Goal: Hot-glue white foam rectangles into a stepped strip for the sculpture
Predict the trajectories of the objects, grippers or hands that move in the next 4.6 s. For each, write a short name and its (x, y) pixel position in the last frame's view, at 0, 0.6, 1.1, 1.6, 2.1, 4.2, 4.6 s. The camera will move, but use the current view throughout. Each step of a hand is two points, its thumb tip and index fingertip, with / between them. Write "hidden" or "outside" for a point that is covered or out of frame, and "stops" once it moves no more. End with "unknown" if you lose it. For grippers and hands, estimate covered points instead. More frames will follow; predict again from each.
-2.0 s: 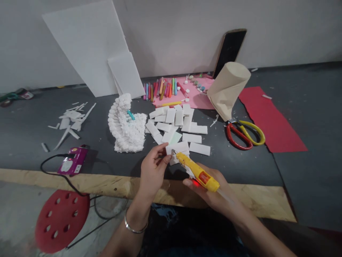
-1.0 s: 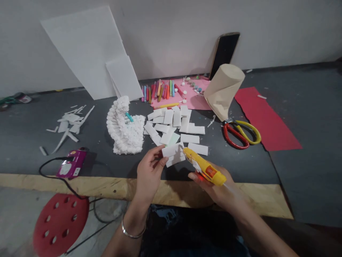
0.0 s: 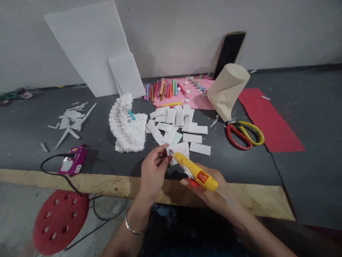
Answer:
yellow hot glue gun: (197, 173) (195, 174) (203, 172) (197, 175) (219, 156) hidden (212, 146)
stepped white foam strip: (178, 152) (179, 152) (176, 152) (178, 152) (176, 153) hidden (185, 155)
white foam rectangle: (152, 128) (152, 128) (152, 128) (152, 128) (152, 128) (164, 145) (164, 158)
left hand: (170, 155)/(169, 145) (170, 156)/(168, 146) (171, 156)/(167, 145) (171, 156)/(168, 146) (169, 155)/(164, 145) (163, 149)/(167, 144) (159, 155)/(166, 145)
right hand: (182, 178)/(191, 181) (181, 181)/(190, 184) (189, 178)/(199, 183) (184, 181)/(193, 184) (198, 160)/(205, 164) unknown

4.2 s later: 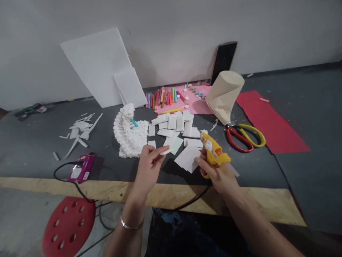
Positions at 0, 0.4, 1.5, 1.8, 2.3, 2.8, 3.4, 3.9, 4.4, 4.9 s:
white foam rectangle: (165, 151) (165, 163) (169, 163) (172, 157) (178, 159) stops
left hand: (165, 155)/(169, 149) (161, 160)/(168, 150) (160, 160)/(163, 159) (169, 159)/(164, 153) (175, 158)/(172, 156) (175, 158)/(171, 157) (176, 158)/(172, 157) (176, 157)/(173, 155) stops

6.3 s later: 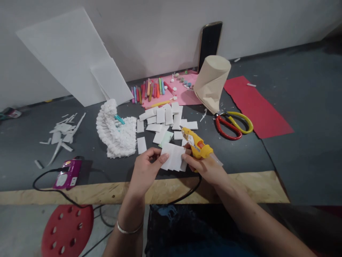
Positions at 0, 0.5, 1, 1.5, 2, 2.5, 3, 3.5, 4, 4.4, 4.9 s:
yellow hot glue gun: (197, 145) (197, 145) (199, 144) (201, 143) (199, 140) (202, 140) (201, 131) (201, 134) (200, 136) (197, 135) (202, 133)
stepped white foam strip: (175, 157) (174, 158) (173, 153) (170, 158) (175, 161) (168, 166) (169, 166) (172, 163) (173, 164) stops
white foam rectangle: (167, 156) (166, 157) (166, 148) (162, 151) (170, 151) (166, 157) (167, 157) (171, 154) stops
left hand: (168, 154)/(166, 157) (167, 153)/(166, 158) (164, 152)/(162, 144) (164, 154)/(162, 155) (166, 156)/(166, 150) (164, 159)/(159, 156) (163, 158)/(161, 153) (163, 158)/(161, 150) (164, 156)/(164, 150) (167, 157)/(165, 149) (162, 156)/(166, 154)
right hand: (182, 154)/(184, 153) (182, 154)/(183, 154) (182, 152)/(184, 150) (187, 149)/(184, 150) (180, 151)/(183, 146) (189, 146)/(186, 144) (187, 137)/(185, 134) (185, 143)/(184, 139) (184, 144)/(186, 141) (183, 142)/(186, 142) (186, 140)/(188, 139)

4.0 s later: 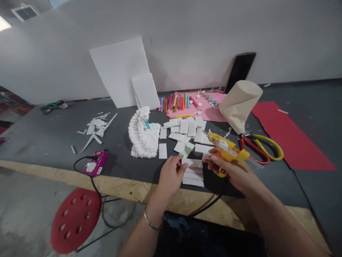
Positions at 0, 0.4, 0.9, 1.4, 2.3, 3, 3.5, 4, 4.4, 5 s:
yellow hot glue gun: (227, 151) (224, 149) (230, 147) (230, 151) (228, 151) (232, 148) (232, 150) (228, 149) (219, 153) (218, 151)
stepped white foam strip: (193, 173) (193, 173) (193, 174) (193, 174) (193, 174) (194, 174) (193, 176) (183, 169) (186, 165) (192, 161)
white foam rectangle: (192, 163) (192, 164) (193, 165) (193, 165) (193, 165) (194, 166) (194, 168) (182, 161) (184, 156) (190, 154)
left hand: (185, 163)/(184, 157) (187, 164)/(186, 157) (184, 162)/(187, 162) (147, 158)/(148, 154) (147, 160)/(145, 154) (191, 176)/(185, 161) (196, 183)/(186, 159) (185, 174)/(173, 156) (190, 170)/(174, 152) (194, 168)/(179, 149)
right hand: (210, 155)/(210, 153) (210, 153)/(210, 153) (213, 151)/(213, 151) (213, 153)/(214, 153) (212, 154)/(213, 154) (215, 153)/(215, 151) (215, 152)/(214, 151) (211, 154)/(210, 150) (204, 162)/(202, 155) (203, 160)/(202, 153)

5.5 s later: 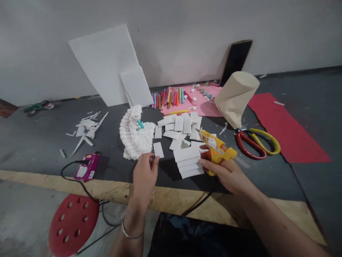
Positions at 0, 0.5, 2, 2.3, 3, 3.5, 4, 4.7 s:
yellow hot glue gun: (216, 148) (216, 149) (201, 173) (201, 173) (202, 173) (202, 171) stops
stepped white foam strip: (189, 162) (189, 165) (181, 156) (181, 156) (181, 156) (179, 156) (174, 157) (178, 155)
left hand: (159, 158)/(157, 158) (160, 154)/(156, 147) (179, 161)/(180, 155) (180, 161)/(181, 154) (179, 160)/(181, 155) (177, 160)/(179, 154) (174, 158)/(173, 150) (178, 158)/(177, 152)
right hand: (201, 159)/(199, 154) (200, 160)/(201, 162) (193, 182)/(195, 185) (193, 182)/(197, 185) (193, 181)/(205, 185) (193, 180)/(205, 184) (194, 176)/(209, 182) (192, 177)/(208, 183)

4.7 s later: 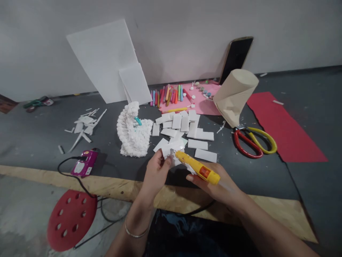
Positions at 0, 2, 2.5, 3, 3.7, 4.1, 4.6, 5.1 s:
yellow hot glue gun: (198, 167) (212, 151) (212, 151) (215, 148) (218, 145) stops
stepped white foam strip: (174, 152) (178, 157) (181, 157) (184, 156) (187, 155) (186, 156) (187, 158) (187, 159)
white foam rectangle: (160, 145) (160, 145) (160, 145) (160, 145) (162, 146) (169, 145) (176, 149) (177, 150)
left hand: (173, 155)/(173, 150) (176, 157)/(174, 150) (178, 158)/(175, 152) (167, 156)/(165, 151) (160, 149)/(161, 144) (165, 143)/(164, 141) (173, 146)/(170, 145) (174, 146)/(171, 145)
right hand: (186, 175)/(202, 181) (194, 161)/(201, 159) (193, 161)/(200, 157) unknown

